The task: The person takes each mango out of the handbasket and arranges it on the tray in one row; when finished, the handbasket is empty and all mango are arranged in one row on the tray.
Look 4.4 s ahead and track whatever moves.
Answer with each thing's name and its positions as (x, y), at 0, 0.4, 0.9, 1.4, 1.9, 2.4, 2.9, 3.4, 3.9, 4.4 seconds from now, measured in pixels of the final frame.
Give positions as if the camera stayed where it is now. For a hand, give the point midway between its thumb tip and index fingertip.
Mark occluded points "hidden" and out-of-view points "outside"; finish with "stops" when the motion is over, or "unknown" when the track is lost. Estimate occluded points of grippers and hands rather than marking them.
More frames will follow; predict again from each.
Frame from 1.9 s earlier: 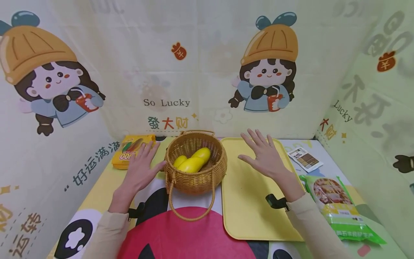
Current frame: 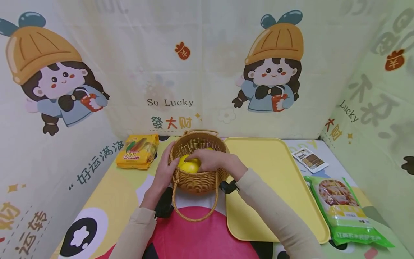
yellow mango: (190, 167) (190, 165) (199, 155) (214, 140) (231, 133) (239, 143) (240, 149) (237, 147) stops
right hand: (190, 168) (190, 165) (198, 156) (213, 143) (231, 135) (239, 144) (241, 149) (238, 147) (240, 144) (236, 134)

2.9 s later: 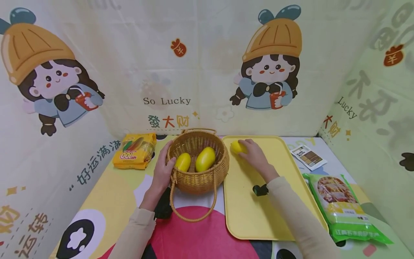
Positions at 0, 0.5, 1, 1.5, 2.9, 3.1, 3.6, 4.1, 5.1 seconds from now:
yellow mango: (205, 160) (205, 160) (205, 160) (205, 160) (205, 160) (205, 160) (200, 163) (196, 163) (198, 151)
right hand: (239, 147) (237, 145) (238, 142) (233, 132) (201, 152) (200, 154) (201, 161) (196, 163) (199, 148)

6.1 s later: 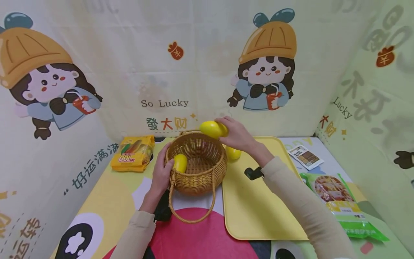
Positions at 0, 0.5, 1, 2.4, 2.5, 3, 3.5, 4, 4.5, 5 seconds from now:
yellow mango: (213, 129) (233, 128) (246, 135) (248, 146) stops
right hand: (216, 130) (236, 129) (249, 135) (252, 143) (252, 143) (250, 139) (237, 132) (213, 136) (196, 150) (190, 163)

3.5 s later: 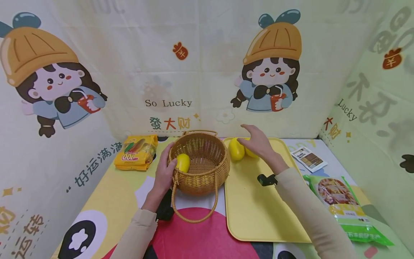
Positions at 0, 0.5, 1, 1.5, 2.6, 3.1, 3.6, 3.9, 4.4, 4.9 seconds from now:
yellow mango: hidden hidden hidden hidden hidden (194, 172) (194, 166) (195, 158) (203, 144) (220, 137)
right hand: (240, 133) (216, 136) (200, 150) (193, 163) (194, 179) (195, 174) (195, 166) (196, 158) (203, 143) (220, 136)

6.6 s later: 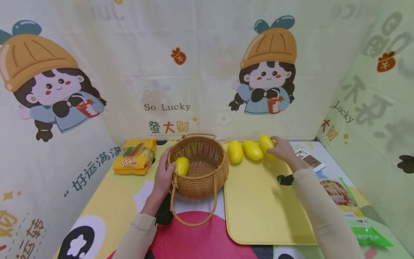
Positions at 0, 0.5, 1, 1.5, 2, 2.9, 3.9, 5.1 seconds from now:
right hand: (270, 145) (267, 148) (266, 147) (262, 142) (250, 137) (219, 136) (192, 156) (184, 168)

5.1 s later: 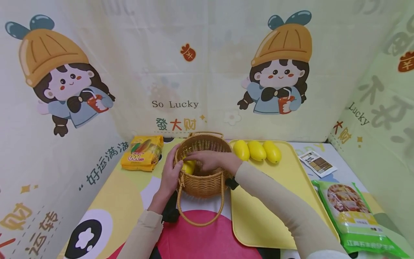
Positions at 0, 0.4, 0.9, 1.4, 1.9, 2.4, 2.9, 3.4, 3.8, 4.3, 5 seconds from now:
yellow mango: (188, 167) (190, 168) (194, 171) (195, 171) (195, 169) (197, 165) (208, 155) (222, 141) (232, 136) (250, 131) (271, 133)
right hand: (191, 166) (192, 167) (195, 170) (196, 171) (195, 169) (197, 165) (209, 154) (223, 141) (234, 136) (252, 132) (276, 134)

